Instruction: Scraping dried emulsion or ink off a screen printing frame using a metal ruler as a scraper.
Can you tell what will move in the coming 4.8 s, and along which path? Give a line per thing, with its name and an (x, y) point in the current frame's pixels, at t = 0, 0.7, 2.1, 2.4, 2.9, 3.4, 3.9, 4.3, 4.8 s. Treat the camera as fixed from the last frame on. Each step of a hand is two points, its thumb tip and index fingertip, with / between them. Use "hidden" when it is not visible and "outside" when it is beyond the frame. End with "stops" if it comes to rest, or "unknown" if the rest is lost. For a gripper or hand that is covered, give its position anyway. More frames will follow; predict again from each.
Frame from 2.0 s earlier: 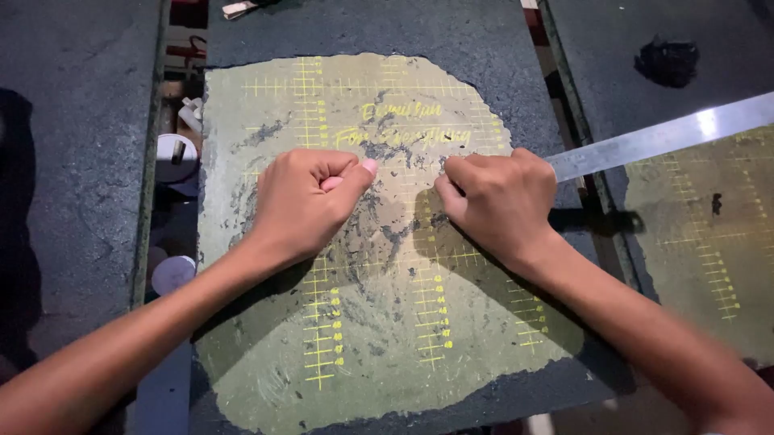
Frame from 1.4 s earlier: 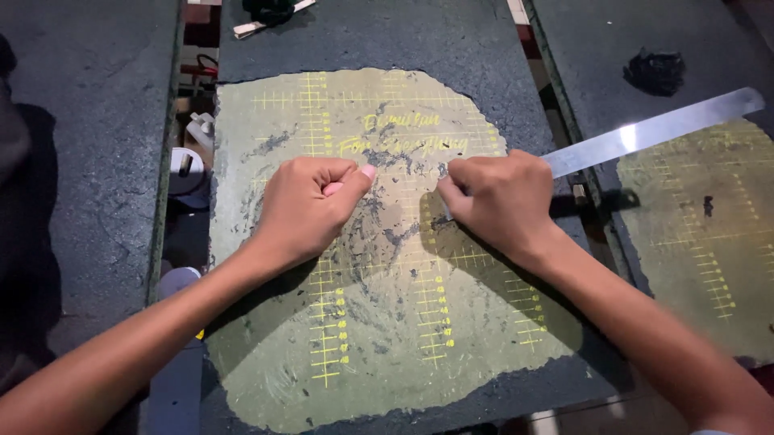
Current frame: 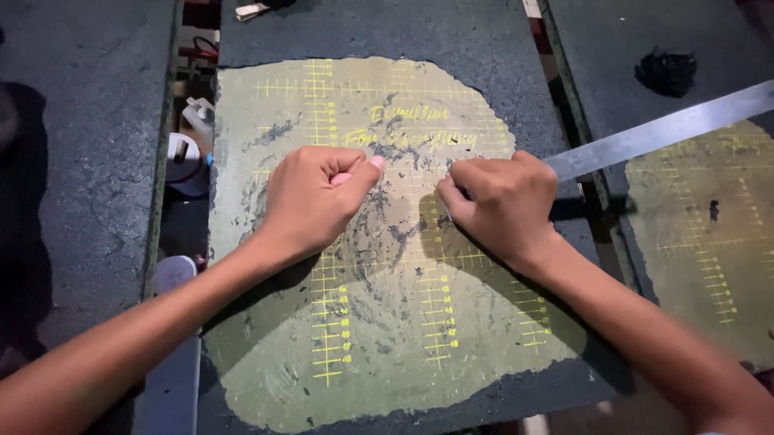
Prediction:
long steel ruler: (619, 147) (624, 153) (590, 160) (572, 162) (591, 140) (574, 133) (544, 71) (496, 76) (513, 76)
right hand: (454, 174)/(472, 200) (460, 171)/(475, 200) (448, 178)/(467, 203) (445, 175)/(463, 205) (448, 172)/(467, 201) (437, 172)/(461, 204) (424, 152)/(396, 125) (417, 171)/(389, 163) (420, 163)/(409, 162)

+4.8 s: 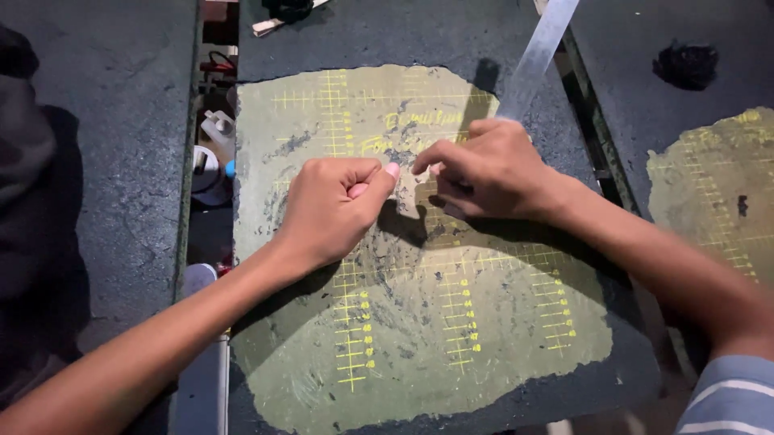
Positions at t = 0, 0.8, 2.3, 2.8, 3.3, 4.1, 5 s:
long steel ruler: (525, 82) (526, 114) (560, 116) (550, 126) (565, 137) (561, 138) (555, 142)
left hand: (391, 175)/(355, 214) (397, 175)/(354, 215) (394, 176)/(353, 214) (397, 182)/(360, 221) (448, 275)/(468, 236) (445, 274)/(461, 232) (449, 275)/(442, 244)
right hand: (434, 172)/(422, 171) (443, 182)/(439, 174) (440, 186)/(450, 195) (438, 182)/(453, 192) (469, 127)/(485, 130) (462, 130)/(475, 132) (455, 139)/(465, 140)

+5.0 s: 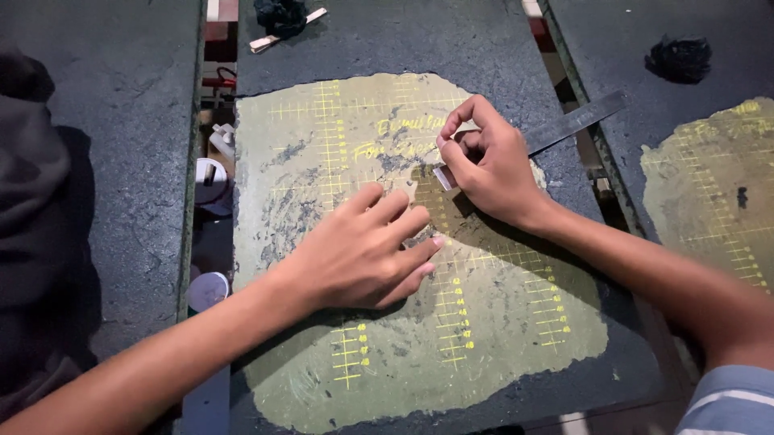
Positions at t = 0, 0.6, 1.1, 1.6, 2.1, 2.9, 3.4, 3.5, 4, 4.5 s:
long steel ruler: (537, 138) (536, 136) (536, 139) (547, 121) (558, 109) (538, 121) (538, 109) (533, 117) (524, 143) (519, 139)
left hand: (436, 271)/(428, 241) (428, 265)/(430, 235) (429, 265)/(423, 224) (436, 286)/(392, 231) (414, 243)/(385, 244) (385, 224)/(372, 234) (389, 228)/(374, 237) stops
right hand: (440, 139)/(450, 139) (440, 139)/(447, 140) (439, 141)/(448, 141) (446, 147)/(446, 134) (434, 190)/(434, 176) (425, 183)/(434, 180) (420, 182)/(431, 189) (423, 185)/(433, 193) (437, 179)/(447, 188) (422, 184)/(433, 192)

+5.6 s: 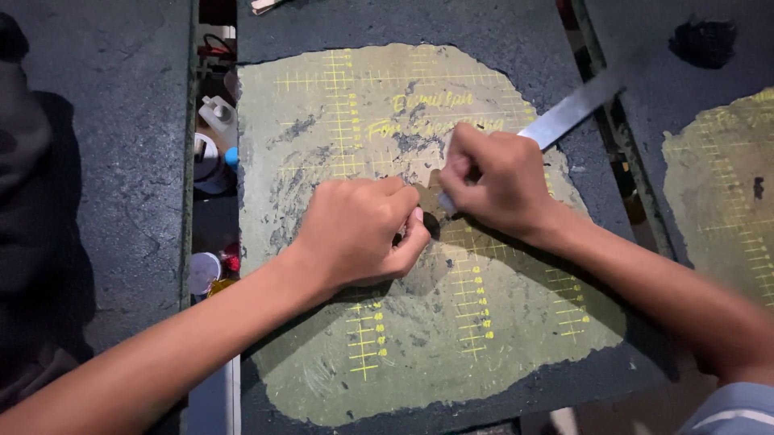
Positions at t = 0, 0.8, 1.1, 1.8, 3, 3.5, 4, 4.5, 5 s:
long steel ruler: (549, 127) (564, 96) (550, 126) (551, 115) (573, 124) (542, 148) (577, 148) (580, 151) (572, 150)
left hand: (414, 216)/(398, 225) (415, 217)/(399, 225) (414, 218)/(398, 224) (415, 217)/(399, 224) (401, 201)/(388, 212) (410, 206)/(399, 215) (440, 238)/(416, 241) (436, 231)/(431, 226) (439, 214)/(426, 214)
right hand: (449, 166)/(466, 173) (440, 165)/(454, 180) (451, 162)/(469, 171) (447, 166)/(462, 180) (444, 172)/(458, 193) (441, 167)/(457, 182) (475, 109)/(481, 127) (468, 117)/(474, 123) (470, 110)/(478, 107)

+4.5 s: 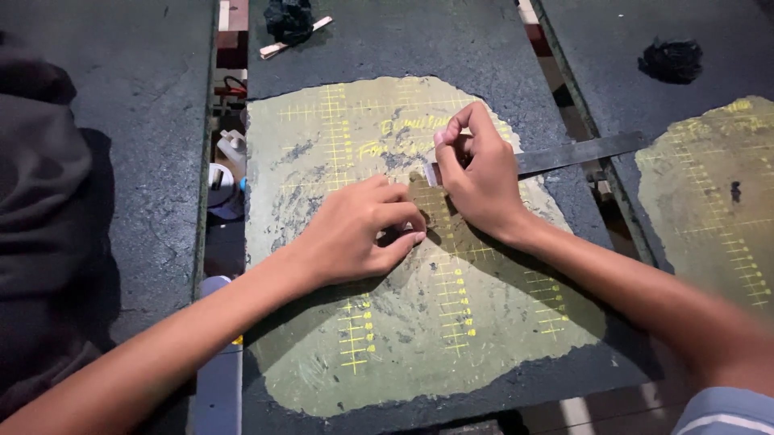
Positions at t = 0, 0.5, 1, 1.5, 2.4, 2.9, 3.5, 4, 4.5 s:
long steel ruler: (539, 160) (532, 159) (549, 161) (564, 161) (551, 156) (552, 158) (552, 154) stops
black clump of dried ink scraps: (289, 19) (289, 19) (289, 19) (289, 19) (299, 9) hidden hidden (305, 6) (308, 5)
left hand: (417, 236)/(412, 231) (419, 220)/(410, 222) (316, 89)/(323, 134) (299, 22)/(306, 14) (270, 8)/outside (313, 19)/outside (327, 5)/outside outside outside
right hand: (440, 136)/(446, 140) (441, 129)/(449, 126) (444, 127)/(449, 127) (469, 118)/(470, 122) (445, 124)/(447, 135) (441, 130)/(443, 138) (439, 127)/(443, 137) (436, 129)/(440, 142) (435, 130)/(439, 143)

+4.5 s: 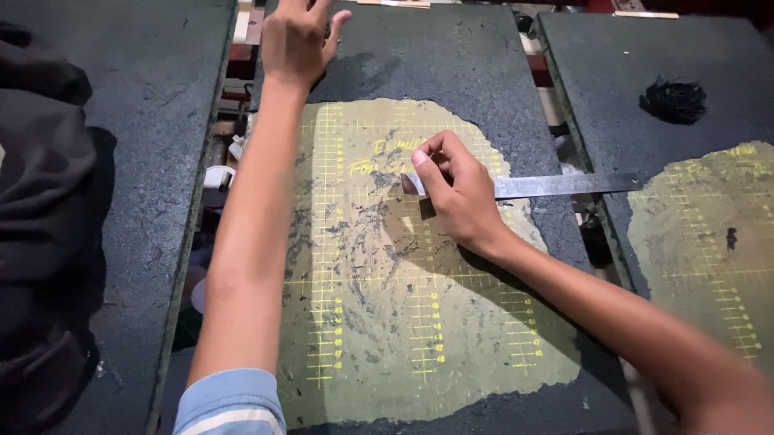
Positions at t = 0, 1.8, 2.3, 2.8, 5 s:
black clump of dried ink scraps: (314, 27) hidden hidden (299, 20) hidden

